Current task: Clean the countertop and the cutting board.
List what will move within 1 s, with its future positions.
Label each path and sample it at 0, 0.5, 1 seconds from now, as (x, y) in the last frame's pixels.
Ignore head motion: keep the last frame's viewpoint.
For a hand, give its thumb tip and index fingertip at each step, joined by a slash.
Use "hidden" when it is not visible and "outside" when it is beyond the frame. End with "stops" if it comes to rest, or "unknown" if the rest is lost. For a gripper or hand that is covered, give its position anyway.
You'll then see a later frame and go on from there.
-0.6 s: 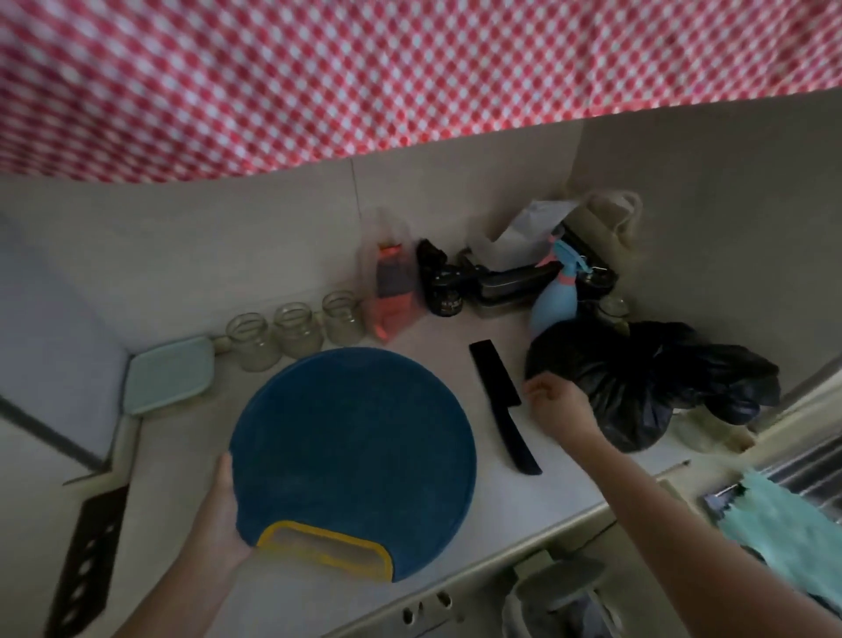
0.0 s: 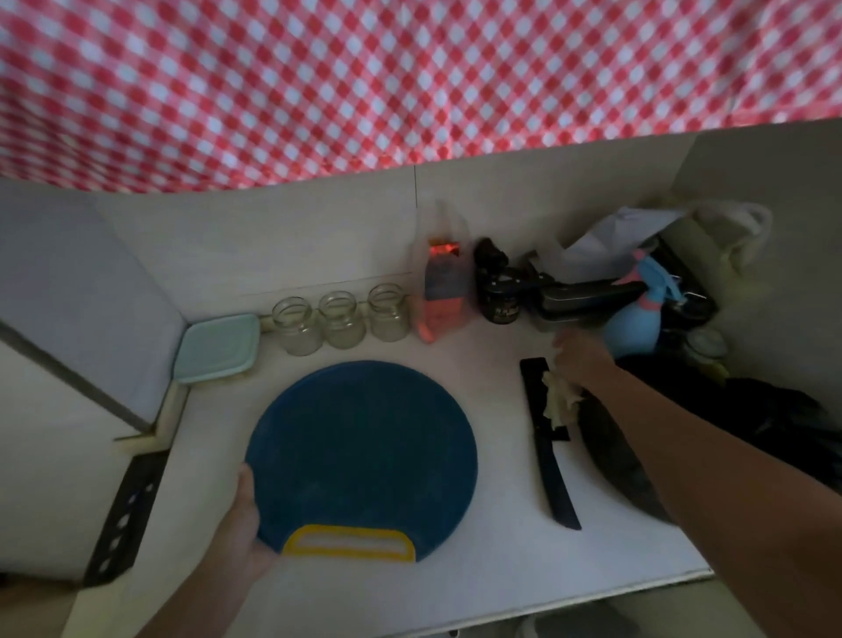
round blue cutting board with yellow handle: (362, 459) (374, 456) (388, 468)
small beige cleaning cloth: (562, 396) (570, 342) (553, 338)
left hand: (249, 461)/(297, 448) (296, 483)/(305, 487) (308, 515)/(290, 556)
right hand: (561, 352)/(564, 343) (583, 330)/(586, 323) (563, 345)/(566, 346)

